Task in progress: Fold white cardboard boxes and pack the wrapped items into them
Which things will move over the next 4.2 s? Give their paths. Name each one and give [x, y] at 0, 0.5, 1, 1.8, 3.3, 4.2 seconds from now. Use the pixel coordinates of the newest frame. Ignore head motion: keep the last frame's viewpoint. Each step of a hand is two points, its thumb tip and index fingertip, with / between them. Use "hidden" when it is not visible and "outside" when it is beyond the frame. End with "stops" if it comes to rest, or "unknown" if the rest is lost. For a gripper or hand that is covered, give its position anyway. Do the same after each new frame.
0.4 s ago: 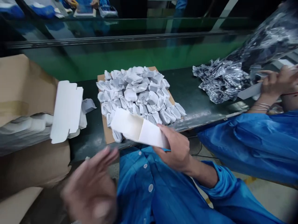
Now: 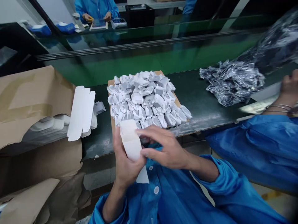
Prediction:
white cardboard box: [134, 151] [137, 160] [135, 156] [117, 144] [125, 125] [127, 124]
small white wrapped item: [186, 112] [186, 112] [186, 112] [186, 112] [187, 109] [197, 104]
left hand: [141, 148]/[115, 128] [144, 155]/[138, 144] [146, 154]/[123, 132] [116, 142]/[97, 129] [143, 121]/[141, 109] [144, 120]/[148, 110]
right hand: [140, 157]/[135, 136] [140, 132]/[140, 135] [138, 149]/[132, 145] [143, 164]/[137, 135] [187, 111]/[188, 110] [195, 107]/[197, 101]

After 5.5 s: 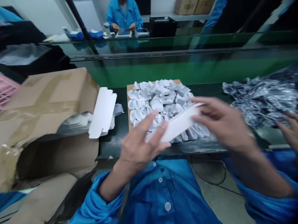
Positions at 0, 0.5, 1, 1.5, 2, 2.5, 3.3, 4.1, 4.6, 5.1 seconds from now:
white cardboard box: [177, 125] [223, 122] [223, 122] hidden hidden hidden hidden hidden hidden hidden
white cardboard box: hidden [100, 108] [161, 142] [166, 148] [162, 140] [162, 155] [164, 149] [173, 137] [159, 126] [154, 126]
small white wrapped item: [203, 129] [203, 129] [203, 129] [203, 129] [203, 129] [203, 129] [203, 129] [203, 129] [205, 125] [212, 130]
left hand: [160, 139]/[160, 121] [93, 115]/[92, 117] [137, 159]/[137, 133] [144, 148]/[143, 144] [162, 167]/[131, 135] [160, 152]/[154, 140] [162, 150]/[150, 126] [168, 148]/[171, 125] [163, 134]/[160, 113] [164, 131]/[172, 123]
right hand: [196, 116]/[193, 100] [220, 101]/[222, 94] [162, 140]/[164, 141] [164, 157]/[159, 138] [168, 146]/[168, 131] [167, 137]/[162, 134] [159, 144]/[156, 142] [174, 150]/[165, 139] [210, 127]/[206, 121] [212, 135]/[211, 125]

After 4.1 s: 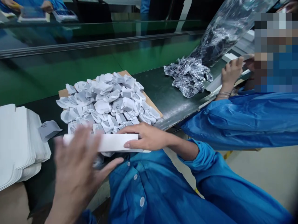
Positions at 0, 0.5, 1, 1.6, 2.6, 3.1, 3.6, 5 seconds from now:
white cardboard box: [106, 142] [95, 133] [94, 134] [79, 150] [55, 177] [171, 98] [155, 108] hidden
white cardboard box: hidden hidden hidden hidden hidden [7, 137] outside [113, 150]
small white wrapped item: [154, 114] [157, 109] [163, 111] [128, 133] hidden hidden hidden hidden
left hand: [117, 151]/[103, 128] [116, 135]/[107, 113] [118, 130]/[125, 119] [102, 151]/[121, 147] [113, 147]/[121, 138] [30, 147]/[16, 145] [20, 152]/[20, 146] [77, 167]/[78, 164]
right hand: [122, 151]/[114, 142] [161, 109]/[158, 105] [164, 116]/[162, 107] [135, 141]/[126, 130] [105, 148]/[96, 123] [172, 78]/[167, 75] [78, 150]/[76, 123] [120, 152]/[109, 138]

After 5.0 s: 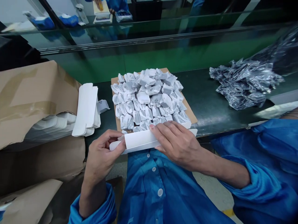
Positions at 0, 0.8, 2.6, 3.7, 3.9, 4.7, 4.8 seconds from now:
white cardboard box: [151, 138] [121, 141] [106, 146] [116, 144] [119, 143] [123, 153] [123, 153]
small white wrapped item: hidden hidden hidden [145, 105] [145, 104] [141, 140] [139, 138]
left hand: [124, 141]/[124, 139] [138, 136]/[108, 123] unknown
right hand: [157, 142]/[151, 127] [134, 176]/[131, 142] [124, 155]/[118, 145] [149, 108]/[146, 99] [151, 106]/[145, 104] [150, 140]/[143, 135] [149, 142]/[142, 138]

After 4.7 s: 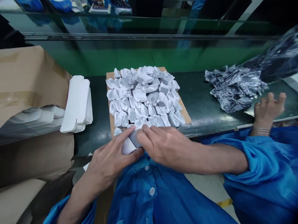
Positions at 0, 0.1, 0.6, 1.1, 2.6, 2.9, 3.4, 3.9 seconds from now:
white cardboard box: hidden hidden hidden [74, 100] [144, 147] [146, 150] [148, 149] [140, 124]
left hand: [126, 152]/[144, 146] [123, 150]/[144, 144] [133, 146]/[143, 139] [87, 114]/[76, 104] [115, 152]/[119, 153] [124, 150]/[125, 143] [127, 148]/[128, 147] [125, 166]/[92, 135]
right hand: [145, 138]/[138, 132] [144, 140]/[137, 136] [138, 147]/[123, 134] unknown

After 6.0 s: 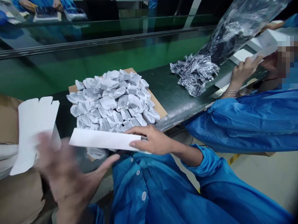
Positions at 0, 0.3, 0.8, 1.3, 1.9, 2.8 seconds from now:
white cardboard box: [108, 140] [93, 137] [92, 136] [93, 138] [81, 162] [94, 143]
small white wrapped item: [154, 114] [154, 114] [161, 112] [152, 114] [115, 136] hidden
left hand: [120, 151]/[104, 128] [111, 135]/[104, 116] [119, 130]/[119, 113] [107, 137]/[123, 133] [103, 151]/[115, 144] [121, 141]/[120, 127]
right hand: [126, 152]/[118, 142] [153, 117]/[152, 109] [168, 117]/[164, 113] [156, 119]/[153, 108] [122, 140]/[106, 124] [120, 131]/[124, 134]

